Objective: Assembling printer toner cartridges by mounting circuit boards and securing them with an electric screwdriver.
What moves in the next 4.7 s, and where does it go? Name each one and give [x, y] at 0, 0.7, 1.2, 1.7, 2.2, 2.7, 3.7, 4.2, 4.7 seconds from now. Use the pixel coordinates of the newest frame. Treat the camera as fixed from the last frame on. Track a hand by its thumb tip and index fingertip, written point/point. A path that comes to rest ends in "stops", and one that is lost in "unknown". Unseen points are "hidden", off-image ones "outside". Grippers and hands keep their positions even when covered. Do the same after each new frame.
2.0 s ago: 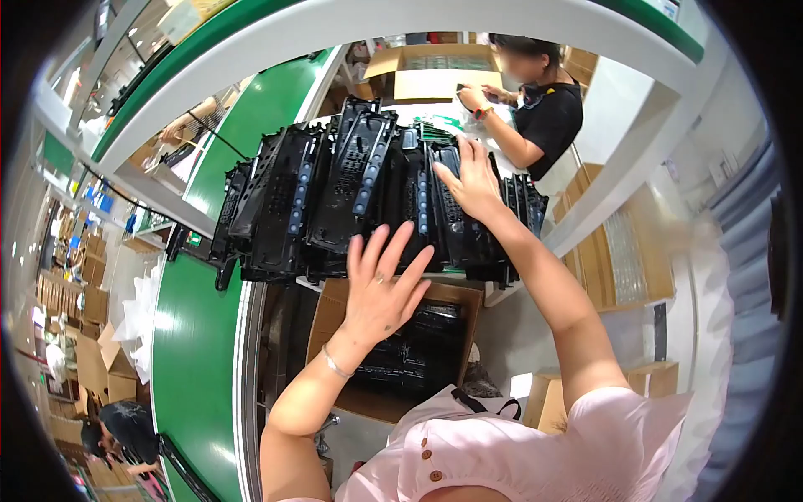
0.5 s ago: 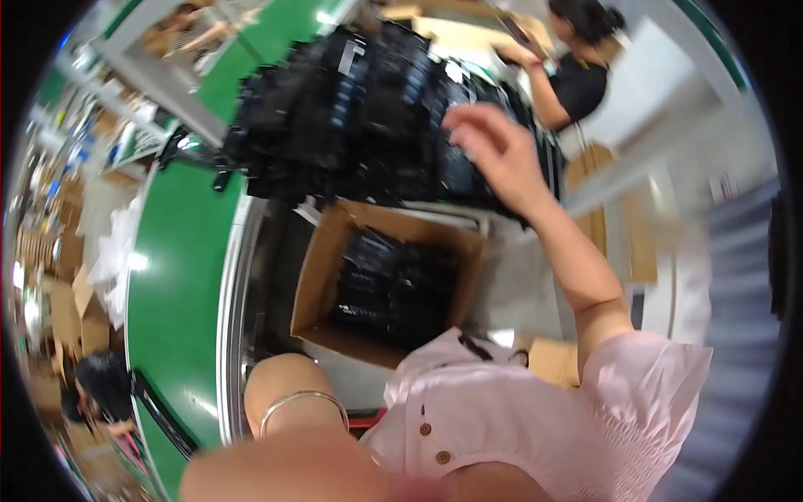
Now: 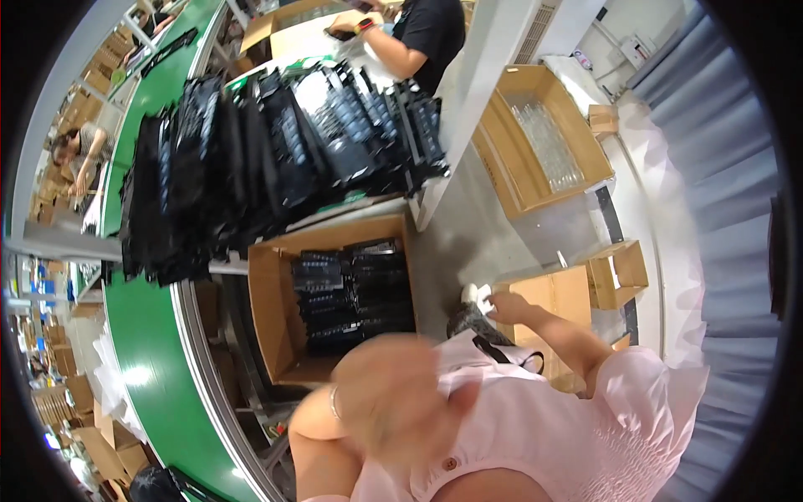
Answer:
left hand: [475, 379]/[452, 385] [520, 234]/[516, 222] [498, 98]/[491, 95] outside outside outside [340, 1]/[334, 5] outside unknown
right hand: [487, 315]/[485, 303] [551, 226]/[551, 219] [528, 164]/[529, 160] [486, 79]/[483, 84] outside [457, 16]/[459, 18] [321, 53]/[322, 55] [298, 91]/[299, 98] [305, 68]/[306, 68]

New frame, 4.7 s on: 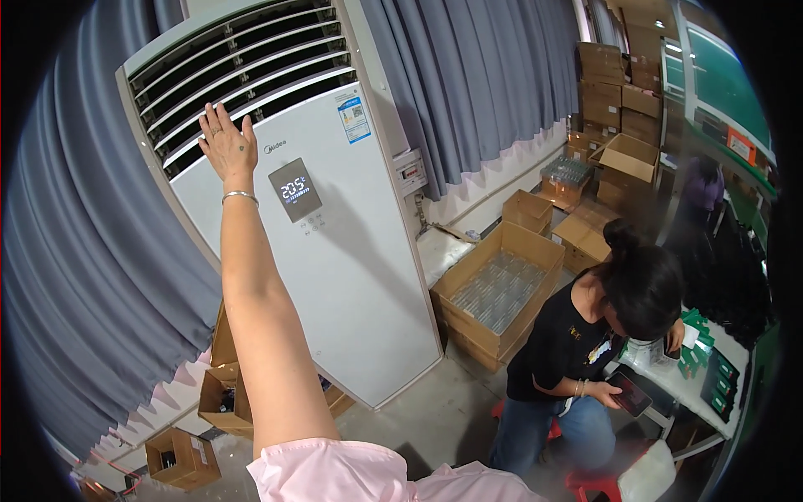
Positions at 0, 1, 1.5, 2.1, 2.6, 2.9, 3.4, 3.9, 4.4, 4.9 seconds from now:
right hand: outside outside [567, 501]/[565, 501] outside outside outside outside [666, 499]/[666, 497] [705, 418]/[715, 390] [715, 386]/[718, 360]

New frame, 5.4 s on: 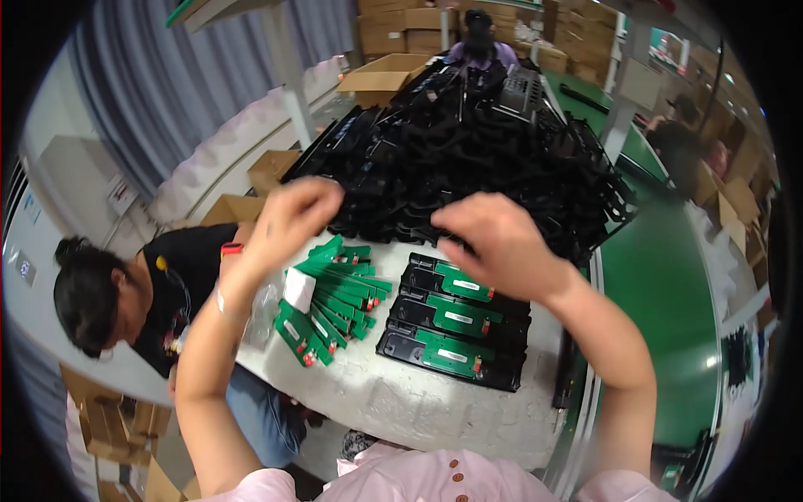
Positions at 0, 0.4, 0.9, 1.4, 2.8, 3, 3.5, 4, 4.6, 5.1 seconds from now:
black plastic cartridge housing: [370, 157] [396, 125] [429, 339] [426, 401] [443, 395] [443, 395] [432, 396] [435, 402] [442, 397] [437, 396]
green circuit board: hidden hidden hidden hidden [433, 428] [447, 402] [437, 393] stops
left hand: [336, 202]/[336, 196] [419, 83]/[412, 94] [372, 307]/[387, 288] [394, 373]/[395, 358] [420, 449]/[443, 411] [410, 428]/[420, 381] [389, 411]/[398, 374] [386, 415]/[405, 391] [365, 392]/[374, 370] [222, 310]/[224, 301]
right hand: [451, 250]/[445, 224] [470, 268]/[466, 241] [539, 310]/[553, 274] [499, 396]/[511, 386] [457, 452]/[457, 428] [483, 435]/[484, 406] [470, 421]/[470, 393] [474, 422]/[473, 401] [500, 401]/[501, 381] [538, 358]/[546, 341]

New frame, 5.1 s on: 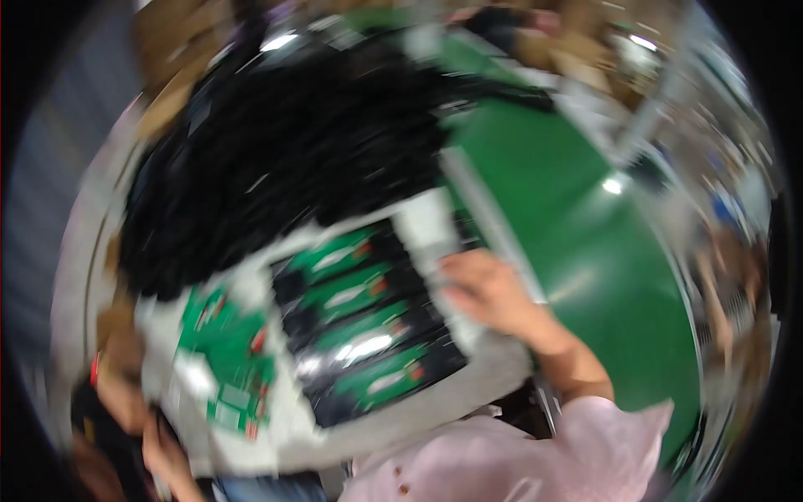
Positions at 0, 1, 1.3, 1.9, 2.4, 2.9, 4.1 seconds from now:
plastic-lined box of screws: [161, 420] [183, 419] [184, 417] [181, 404] [162, 393] [168, 385] [169, 385]
black electric screwdriver: [468, 235] [461, 266] [448, 276] [448, 276] [448, 276] hidden [542, 291]
left hand: [162, 422]/[158, 413] [156, 395]/[160, 397] [152, 398]/[160, 402] [145, 393]/[148, 391] [135, 367]/[143, 368] [166, 355]/[164, 356] [134, 379]/[131, 362]
right hand: [456, 290]/[453, 270] [460, 270]/[450, 257] [279, 357]/[265, 347] [165, 368]/[163, 361] [153, 345]/[152, 336] [327, 272]/[311, 267] [530, 270]/[517, 245]

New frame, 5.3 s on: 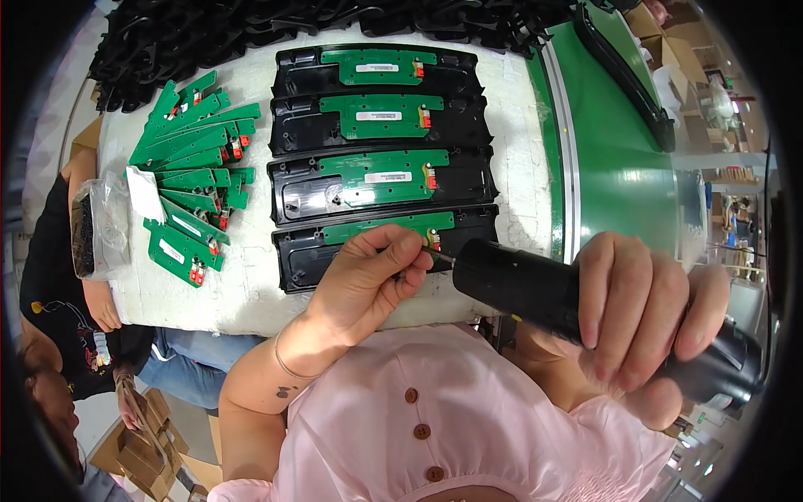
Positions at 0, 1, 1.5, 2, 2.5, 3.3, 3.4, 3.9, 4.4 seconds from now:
black electric screwdriver: [590, 311] [567, 177] [552, 166] [593, 320] [586, 319] [567, 214] [562, 216] [582, 254] [594, 330]
handful of small black screws: [401, 275] hidden hidden [400, 297] [405, 300] [415, 322] [402, 301] [393, 291] hidden
left hand: [400, 236]/[415, 241] [409, 268]/[431, 264] [414, 266]/[427, 256] [403, 260]/[421, 257] [403, 260]/[412, 274] [425, 294]/[441, 307] [433, 301]/[445, 307] [417, 291]/[427, 286] [412, 274]/[419, 268]
right hand: [644, 415]/[691, 338] [524, 188]/[503, 126] [453, 192]/[463, 159] [600, 428]/[665, 367] [595, 413]/[649, 353] [527, 234]/[511, 167] [511, 237]/[499, 171] [539, 272]/[546, 193] [608, 422]/[661, 367]

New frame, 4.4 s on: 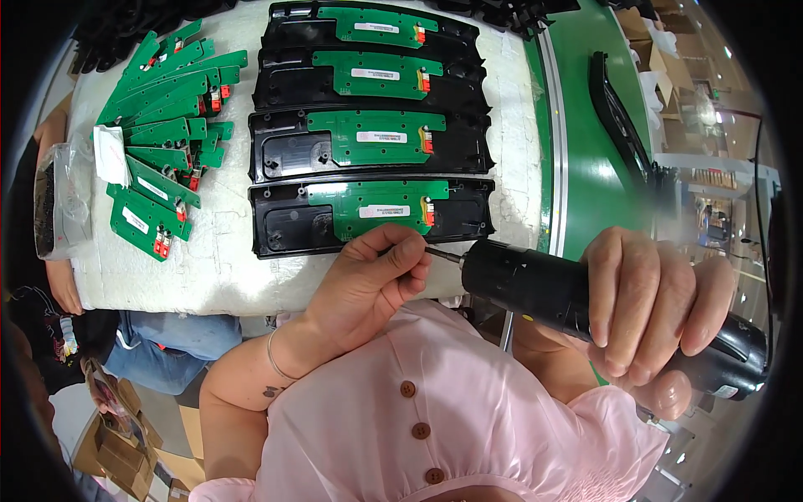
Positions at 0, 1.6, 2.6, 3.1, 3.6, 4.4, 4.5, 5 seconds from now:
black electric screwdriver: [602, 307] [601, 336] [607, 182] [614, 194] [587, 336] [535, 265] [534, 267] [561, 352]
handful of small black screws: hidden hidden [401, 281] [389, 271] [399, 288] [368, 287] [363, 285] [373, 298]
left hand: [408, 244]/[415, 238] [409, 246]/[424, 244] [433, 279]/[441, 288] [417, 265]/[429, 259] [394, 248]/[413, 251] [399, 283]/[414, 284] [393, 279]/[406, 273] [370, 261]/[392, 257]
right hand: [648, 393]/[692, 335] [629, 427]/[680, 374] [587, 177]/[588, 135] [606, 205]/[602, 151] [613, 437]/[660, 379] [467, 288]/[486, 212] [461, 288]/[482, 211] [590, 461]/[661, 398]

